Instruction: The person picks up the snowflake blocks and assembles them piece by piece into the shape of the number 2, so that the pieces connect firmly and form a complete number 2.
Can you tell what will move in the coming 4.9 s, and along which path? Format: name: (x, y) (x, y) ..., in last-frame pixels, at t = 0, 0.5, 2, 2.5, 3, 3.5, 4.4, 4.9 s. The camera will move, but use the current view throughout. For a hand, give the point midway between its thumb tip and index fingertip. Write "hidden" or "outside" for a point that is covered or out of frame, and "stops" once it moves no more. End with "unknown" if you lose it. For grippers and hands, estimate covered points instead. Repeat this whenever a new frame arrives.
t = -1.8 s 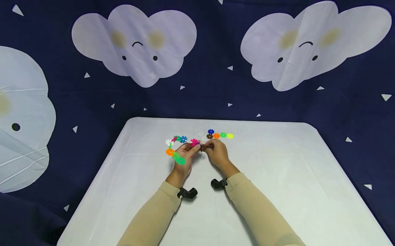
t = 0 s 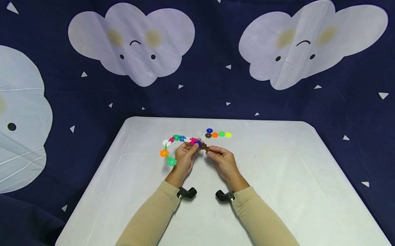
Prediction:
multicolored snowflake block chain: (181, 138) (182, 137) (212, 128) (203, 126) (202, 125) (204, 126) (203, 127) (206, 128)
brown snowflake block: (207, 148) (207, 149) (205, 153) (201, 152) (198, 150) (201, 152) (202, 153) hidden
yellow snowflake block: (228, 135) (228, 135) (228, 135) (228, 135) (227, 135) (226, 140) (207, 152) (208, 155)
left hand: (197, 143) (198, 144) (210, 153) (203, 149) (200, 148) (203, 150) stops
right hand: (209, 151) (209, 151) (207, 157) (209, 156) (227, 138) (226, 139) (208, 152) (210, 152)

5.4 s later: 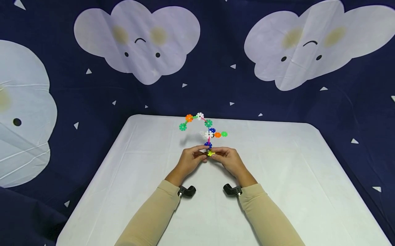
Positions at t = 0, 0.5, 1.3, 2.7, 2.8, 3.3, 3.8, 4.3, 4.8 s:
green snowflake block: (224, 134) (224, 134) (224, 134) (217, 149) (215, 151) (214, 151) (213, 152) stops
right hand: (212, 154) (213, 156) (220, 144) (219, 147) (218, 149) stops

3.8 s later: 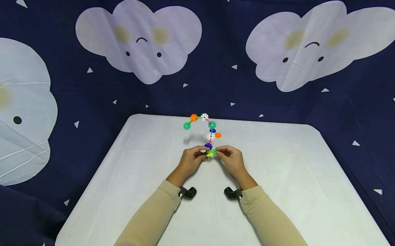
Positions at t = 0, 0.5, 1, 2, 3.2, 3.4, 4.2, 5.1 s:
multicolored snowflake block chain: (212, 128) (212, 130) (213, 129) (207, 127) (210, 128) (212, 129) (211, 128) (202, 124)
yellow snowflake block: (209, 154) (208, 156) (209, 156) (207, 152) (207, 154) (207, 154) (208, 153) (204, 148)
green snowflake block: (214, 152) (212, 154) (212, 154) (212, 149) (212, 152) (212, 152) (212, 151) (208, 145)
orange snowflake block: (218, 135) (218, 135) (218, 135) (219, 141) (217, 149) (217, 150) (217, 149) (213, 143)
left hand: (209, 153) (207, 154) (208, 153) (206, 151) (207, 152) (207, 152) (207, 151) (202, 146)
right hand: (217, 151) (215, 153) (217, 151) (219, 141) (219, 151) (219, 152) (219, 149) (208, 141)

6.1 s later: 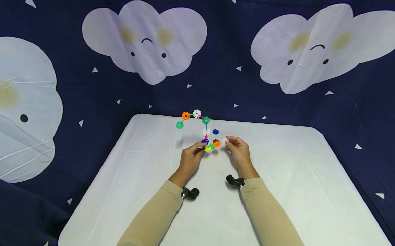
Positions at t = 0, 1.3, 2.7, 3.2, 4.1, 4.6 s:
brown snowflake block: (215, 141) (215, 141) (215, 141) (215, 141) (224, 143) (226, 140)

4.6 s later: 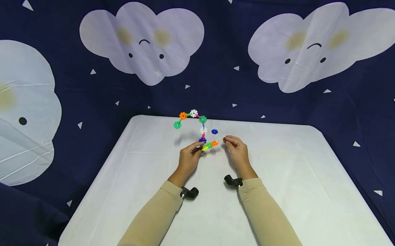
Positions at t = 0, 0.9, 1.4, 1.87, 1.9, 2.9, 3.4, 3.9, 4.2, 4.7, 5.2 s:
multicolored snowflake block chain: (203, 124) (205, 125) (209, 127) (210, 127) (210, 127) (212, 129) (212, 129) (211, 127) (207, 125) (198, 122) (196, 121)
white snowflake block: (220, 141) (220, 142) (220, 144) (221, 144) (221, 144) (221, 146) (221, 145) (221, 145) (219, 143) (214, 136) (214, 135)
brown snowflake block: (225, 140) (225, 139) (224, 141) (225, 142) (225, 142) (225, 144) (225, 143) (225, 143) (223, 141) (219, 133) (219, 132)
right hand: (227, 139) (227, 140) (226, 142) (226, 143) (226, 143) (226, 145) (226, 144) (227, 144) (227, 141) (219, 145) (206, 141)

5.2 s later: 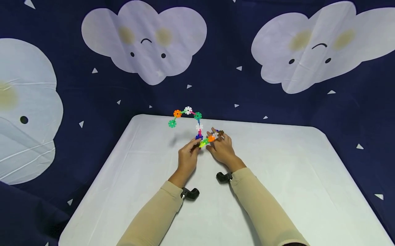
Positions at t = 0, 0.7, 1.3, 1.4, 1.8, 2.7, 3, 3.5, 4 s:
multicolored snowflake block chain: (198, 122) (196, 121) (200, 123) (203, 123) (204, 124) (204, 125) (208, 126) (201, 122) (196, 121)
white snowflake block: (215, 135) (215, 134) (217, 138) (218, 140) (219, 141) (220, 142) (220, 142) (218, 137) (214, 134)
brown snowflake block: (221, 133) (220, 131) (222, 135) (223, 137) (224, 139) (225, 140) (225, 140) (222, 135) (218, 131)
white snowflake block: hidden hidden (230, 136) (231, 136) (231, 136) (230, 137) (229, 137) (228, 132) (223, 129)
right hand: (208, 141) (211, 143) (231, 134) (233, 133) (233, 133) (232, 135) (232, 135) (235, 132) (218, 138)

